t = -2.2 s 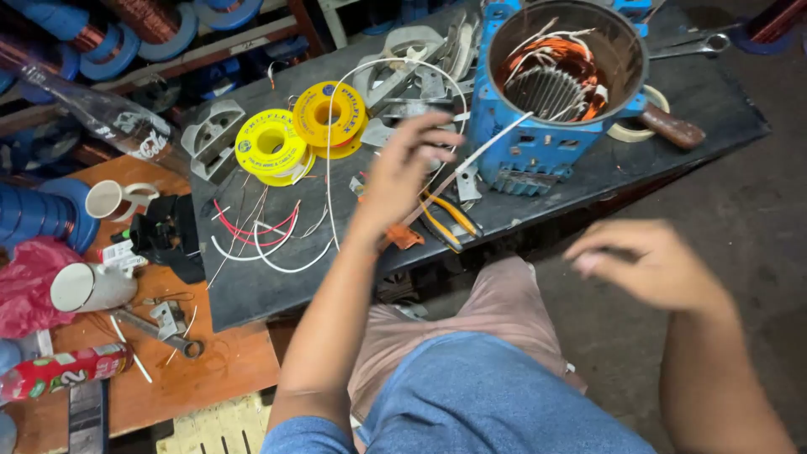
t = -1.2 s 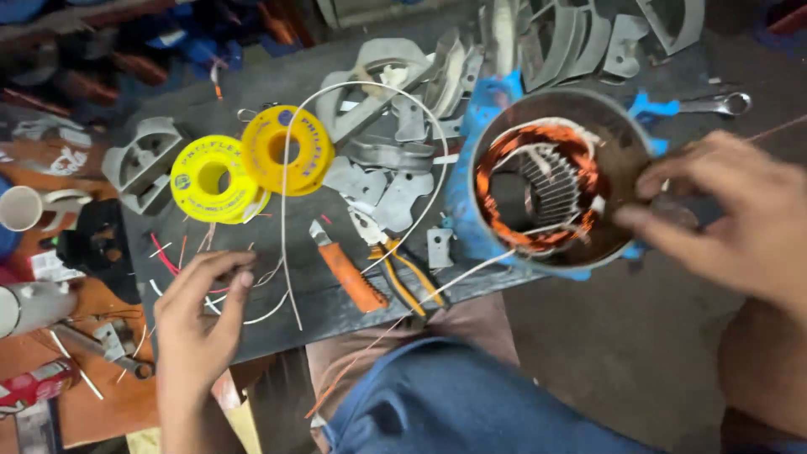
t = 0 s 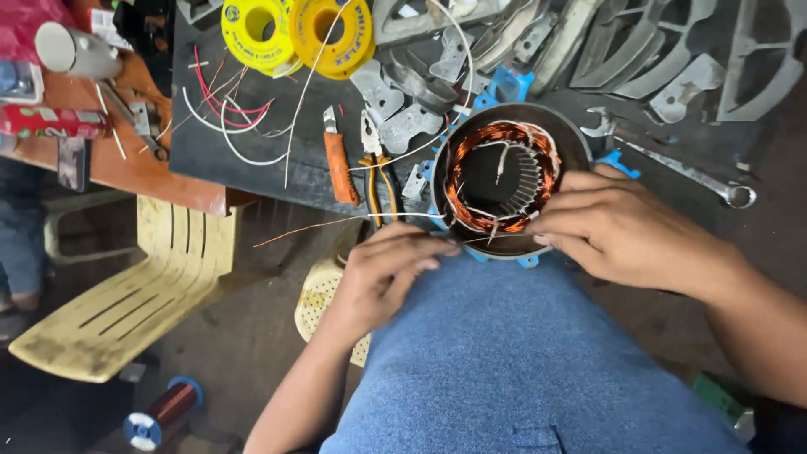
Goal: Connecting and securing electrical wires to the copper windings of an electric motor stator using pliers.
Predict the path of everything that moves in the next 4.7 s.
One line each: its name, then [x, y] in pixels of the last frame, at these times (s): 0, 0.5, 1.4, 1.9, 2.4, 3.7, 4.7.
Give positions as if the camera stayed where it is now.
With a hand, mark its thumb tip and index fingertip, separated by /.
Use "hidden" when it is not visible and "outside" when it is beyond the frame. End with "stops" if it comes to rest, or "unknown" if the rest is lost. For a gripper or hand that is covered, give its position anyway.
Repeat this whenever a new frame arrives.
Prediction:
copper winding lead wire: hidden hidden hidden hidden hidden [614, 176] [621, 255]
left hand: [438, 265]/[454, 250] [439, 264]/[443, 256] [456, 219]/[463, 216] [456, 220]/[463, 215] [456, 227]/[460, 221] [541, 223]/[548, 214] [547, 219]/[552, 202]
right hand: [541, 244]/[529, 232] [553, 257]/[502, 251] [554, 246]/[506, 246] [523, 246]/[514, 247] [521, 231]/[527, 245] [559, 222]/[565, 201] [602, 260]/[629, 219]

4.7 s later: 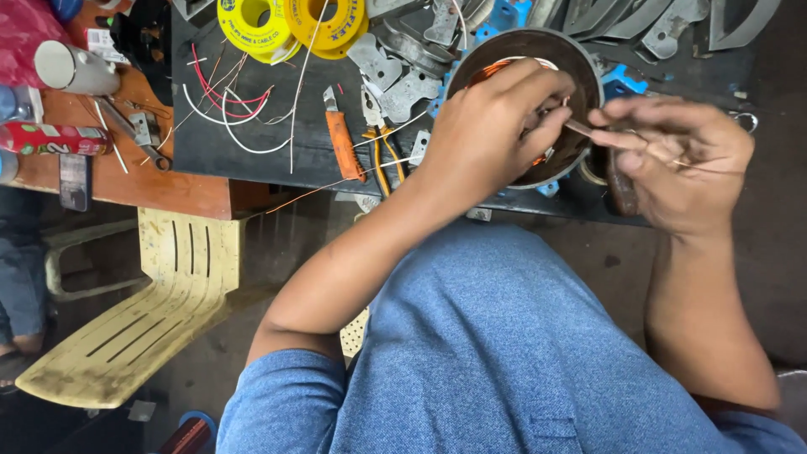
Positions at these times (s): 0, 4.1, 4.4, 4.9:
long white insulation sleeve: [310, 48] [744, 78] [740, 80] [758, 78]
copper winding lead wire: [643, 143] [635, 158] [641, 168] [651, 172]
left hand: [564, 115]/[567, 95] [532, 130]/[546, 146] [551, 141]/[576, 160] [592, 148]/[603, 147]
right hand: [623, 161]/[644, 114] [785, 46]/[776, 28] [779, 63]/[774, 45] [726, 92]/[746, 69]

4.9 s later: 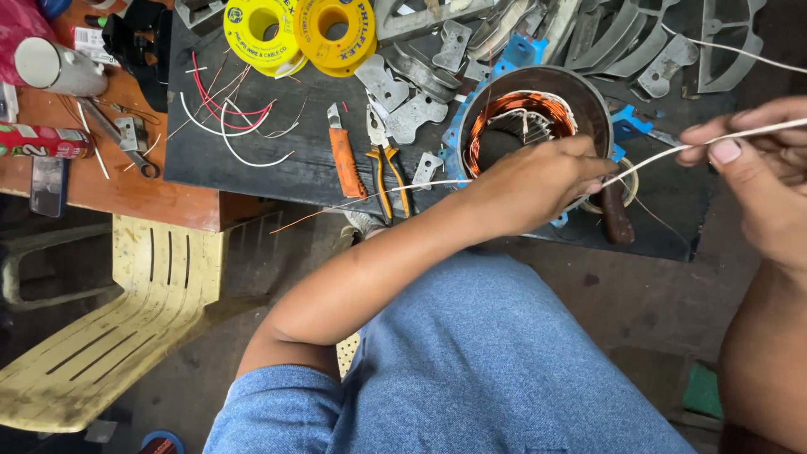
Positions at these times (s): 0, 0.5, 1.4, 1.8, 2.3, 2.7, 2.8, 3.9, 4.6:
long white insulation sleeve: [750, 132] [722, 155] [723, 134] [717, 148] [726, 146] [717, 144] [716, 144] [724, 166] [746, 184]
copper winding lead wire: [653, 214] [635, 223] [639, 208] [634, 216] [636, 205] [617, 194] [616, 193] [635, 236] hidden
left hand: [598, 188]/[606, 186] [595, 181]/[614, 173] [588, 182]/[600, 184] [592, 190]/[612, 190] [598, 194]/[591, 192] [592, 192]/[602, 177] [597, 199]/[602, 180] [602, 186]/[603, 182] [620, 217]/[665, 138]
right hand: [721, 143]/[740, 124] [769, 146]/[740, 140] [752, 119]/[730, 119] [724, 144]/[731, 130] [631, 187]/[644, 150] [625, 192]/[640, 150] [626, 188]/[642, 151] [632, 184]/[635, 171] [727, 186]/[725, 186]

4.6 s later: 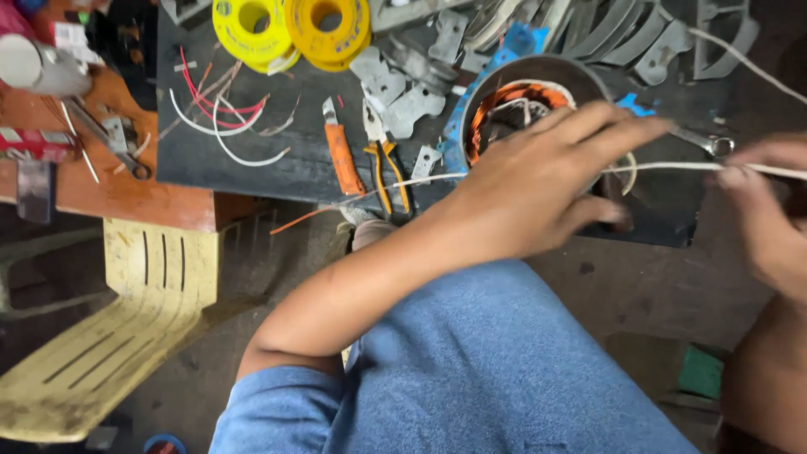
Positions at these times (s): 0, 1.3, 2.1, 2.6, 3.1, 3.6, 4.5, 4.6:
orange utility knife: [340, 153] [316, 160] [262, 220] [274, 216] [291, 220] [301, 220] [347, 166] [347, 166]
long white insulation sleeve: [744, 168] [315, 153] [329, 158] [319, 149] [324, 150] [325, 47] stops
short white insulation sleeve: hidden hidden hidden hidden hidden [267, 218] [157, 109] [172, 120]
left hand: [626, 206]/[671, 126] [218, 197]/[212, 196] [261, 202]/[256, 202] [262, 201]/[254, 207] [262, 199]/[256, 210] [270, 210]/[265, 215] [161, 114]/[163, 114] [177, 136]/[165, 151]
right hand: [727, 170]/[725, 171] [329, 187]/[337, 159] [285, 230]/[269, 208] [291, 232]/[275, 208] [296, 238]/[276, 210] [300, 239]/[281, 211] [373, 221]/[379, 197] [414, 235]/[415, 221]

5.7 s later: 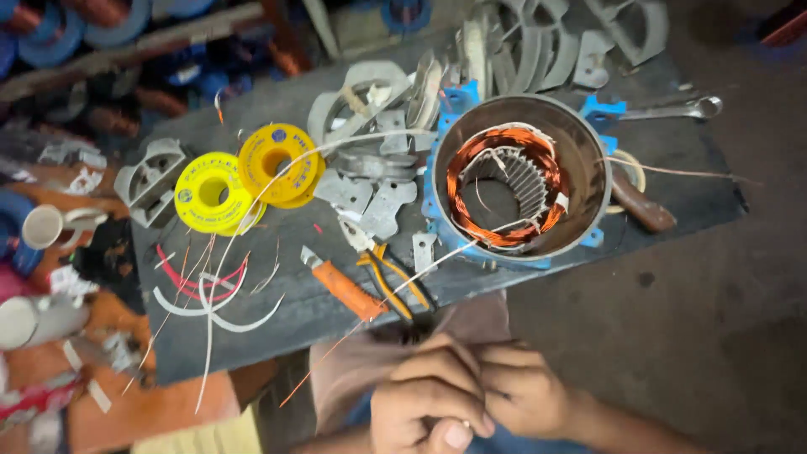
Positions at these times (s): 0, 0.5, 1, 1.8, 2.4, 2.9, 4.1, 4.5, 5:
short white insulation sleeve: [465, 425] outside hidden hidden outside outside outside [749, 16] [675, 112]
copper winding lead wire: [675, 172] [675, 172] [700, 151] outside outside outside [681, 106] outside outside
left hand: [467, 436]/[492, 428] [647, 204]/[643, 155] [667, 170]/[657, 178] [748, 109]/[735, 106] outside outside [688, 144]/[643, 123] [637, 181]/[607, 131] [627, 195]/[620, 122]
right hand: [464, 391]/[473, 399] [741, 310]/[707, 301] [746, 124]/[716, 132] outside outside outside [714, 75]/[714, 79] [665, 124]/[666, 125] outside

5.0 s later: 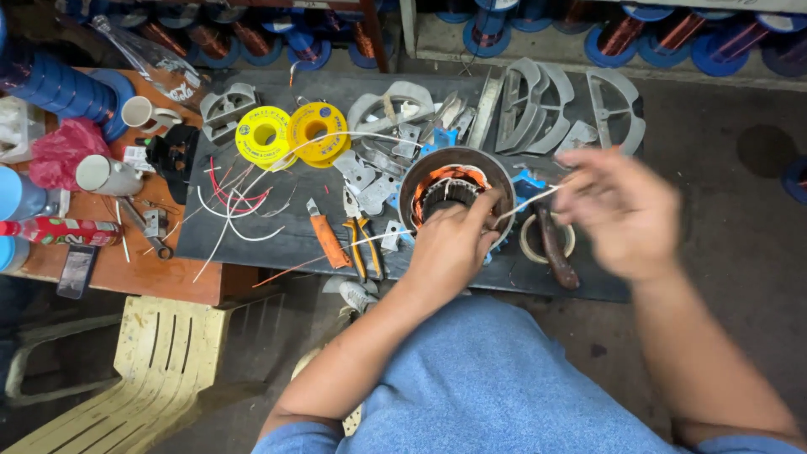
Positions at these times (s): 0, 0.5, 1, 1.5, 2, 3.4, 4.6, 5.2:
short white insulation sleeve: [532, 199] [511, 191] [499, 210] hidden hidden [501, 273] stops
copper winding lead wire: [586, 170] [524, 166] [504, 152] [599, 155] hidden [505, 301] hidden hidden
left hand: [495, 238]/[498, 192] [513, 208]/[519, 203] [495, 225]/[486, 237] [471, 218]/[476, 229] [508, 245]/[510, 234] [415, 219]/[408, 186] [413, 186]/[412, 159] [413, 186]/[406, 146]
right hand: [566, 195]/[565, 159] [550, 109]/[545, 124] [538, 76]/[532, 92] [649, 150]/[661, 161] [735, 223]/[738, 241] [476, 240]/[463, 217] [448, 239]/[452, 236] [445, 239]/[450, 239]

